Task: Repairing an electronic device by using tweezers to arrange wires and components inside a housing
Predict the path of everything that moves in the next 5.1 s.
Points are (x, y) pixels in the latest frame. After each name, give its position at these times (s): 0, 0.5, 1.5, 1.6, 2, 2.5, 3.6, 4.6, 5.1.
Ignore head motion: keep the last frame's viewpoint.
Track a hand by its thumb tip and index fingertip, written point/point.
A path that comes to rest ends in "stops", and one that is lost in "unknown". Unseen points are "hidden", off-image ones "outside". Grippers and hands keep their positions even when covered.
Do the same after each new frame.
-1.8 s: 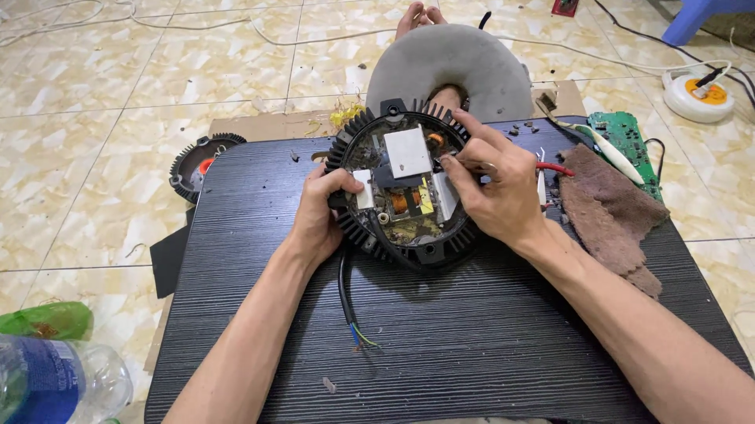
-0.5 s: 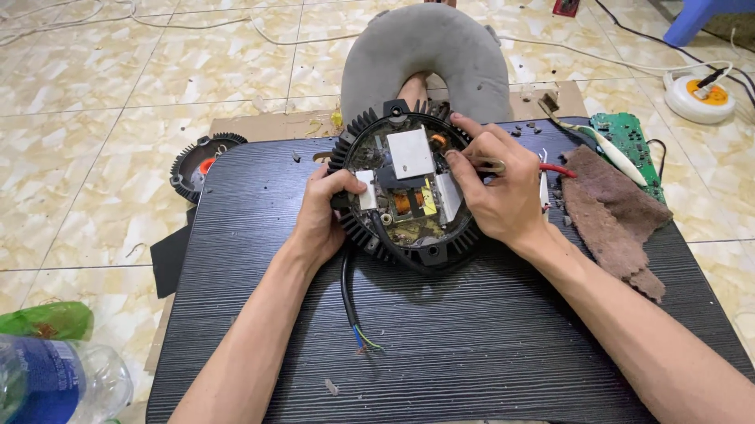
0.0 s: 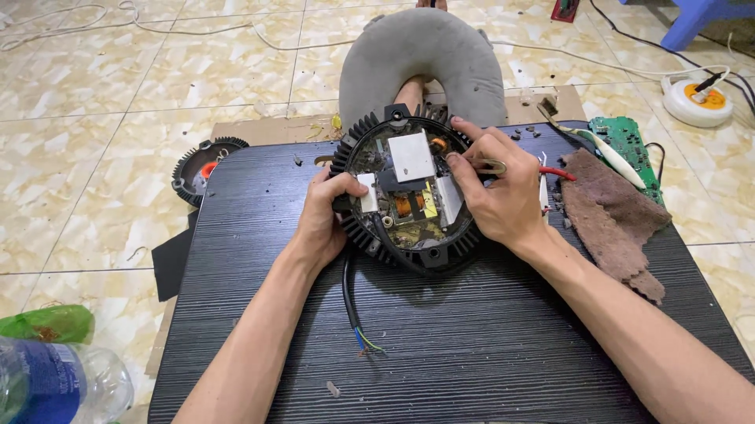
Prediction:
metal tweezers: (481, 165) (481, 164) (462, 180) (460, 184) (487, 160) (462, 183) (476, 161) (474, 175) (487, 145)
right hand: (447, 154)/(469, 174) (447, 150)/(467, 173) (435, 163)/(451, 178) (434, 162)/(447, 184) (450, 146)/(470, 176) (440, 160)/(451, 183) (449, 159)/(460, 149) (450, 157)/(448, 164) (455, 140)/(465, 141)

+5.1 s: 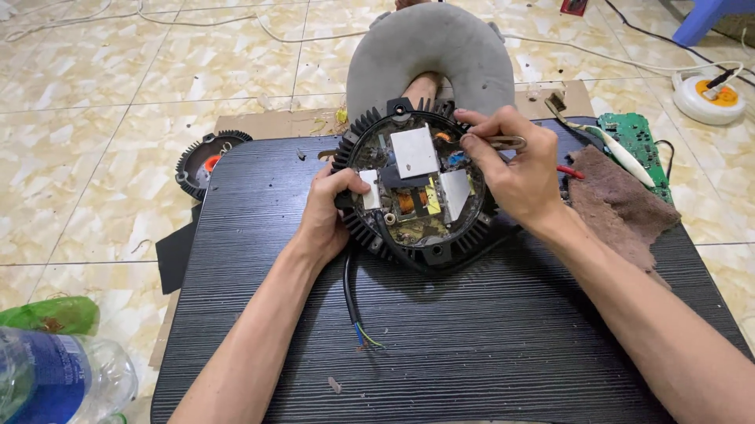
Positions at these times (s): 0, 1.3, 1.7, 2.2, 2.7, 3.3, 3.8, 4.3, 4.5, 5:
metal tweezers: (492, 141) hidden (495, 145) (478, 154) (477, 159) (470, 181) (465, 179) (486, 140) (488, 161) (495, 148)
right hand: (460, 136)/(470, 136) (446, 162)/(444, 169) (459, 148)/(465, 142) (445, 146)/(444, 152) (446, 153)/(451, 151) (446, 166)/(446, 168) (440, 164)/(443, 161) (469, 145)/(462, 145) (464, 158)/(462, 157) (461, 149)/(466, 145)

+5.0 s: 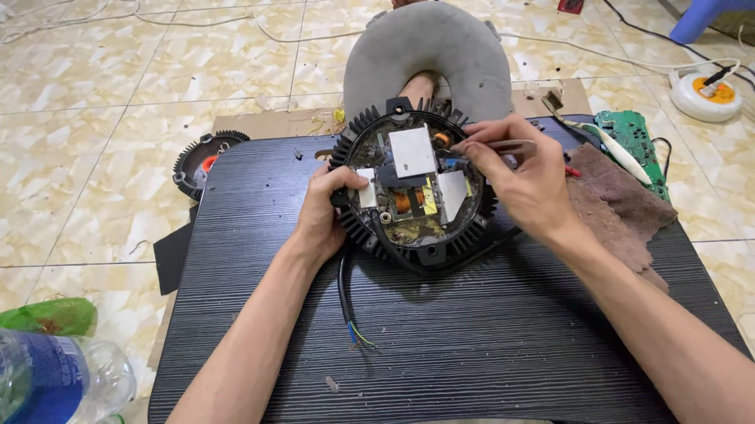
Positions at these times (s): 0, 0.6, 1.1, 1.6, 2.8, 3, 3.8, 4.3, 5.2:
metal tweezers: (493, 145) (470, 149) (415, 133) (401, 143) (404, 113) (404, 111) (405, 115) (403, 116) (389, 143)
left hand: (363, 183)/(357, 172) (366, 174)/(362, 157) (369, 179)/(366, 156) (366, 178)/(363, 154) (357, 191)/(366, 149) (356, 193)/(364, 152) (361, 196)/(361, 162) (362, 197)/(358, 163) (361, 194)/(355, 167)
right hand: (459, 147)/(464, 142) (452, 147)/(451, 139) (395, 134)/(395, 133) (389, 139)/(387, 140) (375, 129)/(387, 129) (375, 129)/(388, 127) (380, 120)/(379, 122) (371, 123)/(370, 124) (368, 150)/(367, 147)

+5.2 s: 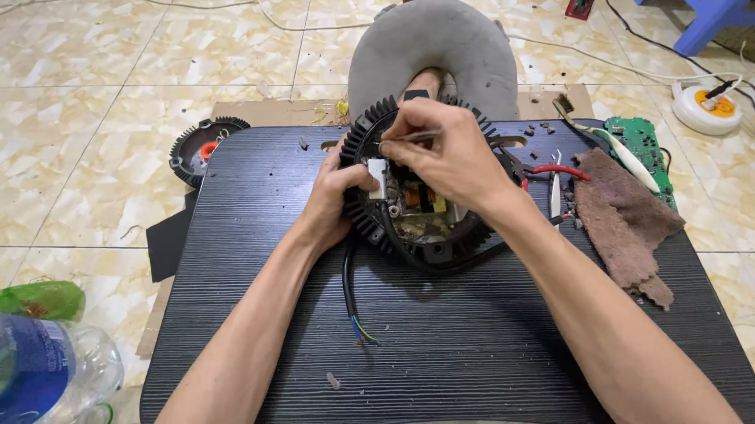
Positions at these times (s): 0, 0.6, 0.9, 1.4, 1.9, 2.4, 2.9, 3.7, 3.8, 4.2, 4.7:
metal tweezers: (409, 138) (424, 121) (420, 124) (416, 147) (409, 142) (389, 192) (416, 136) (389, 184) (386, 190) (433, 126) (408, 156)
right hand: (387, 143)/(386, 141) (399, 124)/(399, 130) (394, 125)/(391, 131) (391, 163)/(392, 162) (396, 160)/(393, 155) (394, 167)/(375, 170) (392, 162)/(391, 157) (386, 168)/(374, 185) (389, 166)/(374, 177) (401, 151)/(403, 136) (395, 155)/(380, 157)

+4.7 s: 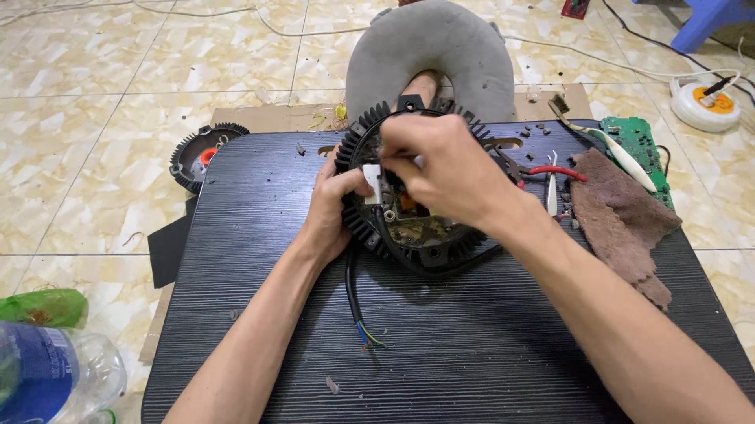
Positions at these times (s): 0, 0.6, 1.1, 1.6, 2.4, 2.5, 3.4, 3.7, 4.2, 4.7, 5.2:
metal tweezers: (403, 157) (397, 164) (385, 191) (416, 126) (391, 183) (402, 170) (402, 158) (390, 189) (415, 141) (415, 118) (406, 123)
right hand: (390, 156)/(375, 158) (387, 159)/(378, 169) (390, 160)/(379, 176) (395, 152)/(397, 142) (391, 169)/(380, 177) (393, 159)/(383, 171) (386, 160)/(377, 166) (388, 168)/(384, 172) (404, 138)/(393, 152) (395, 134)/(396, 143) (386, 143)/(396, 149)

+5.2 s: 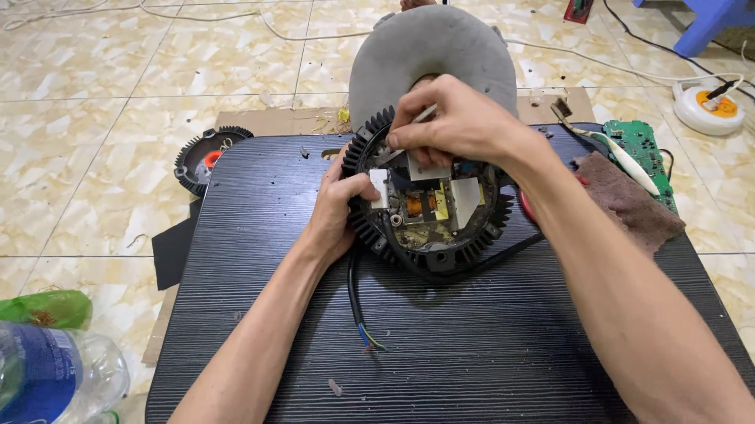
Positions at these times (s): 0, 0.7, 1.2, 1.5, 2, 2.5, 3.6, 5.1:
metal tweezers: (409, 126) (418, 138) (403, 165) (408, 158) (416, 147) hidden hidden (412, 162)
left hand: (370, 194)/(379, 156) (375, 198)/(375, 163) (379, 203)/(378, 171) (382, 203)/(379, 173) (379, 201)/(378, 168) (382, 201)/(378, 171) (381, 201)/(377, 166) (381, 201)/(379, 162)
right hand: (389, 146)/(399, 152) (405, 148)/(404, 156) (395, 162)/(380, 167) (399, 171)/(388, 179) (412, 162)/(403, 165) (396, 172)/(389, 180) (393, 171)/(382, 174) (406, 167)/(394, 166)

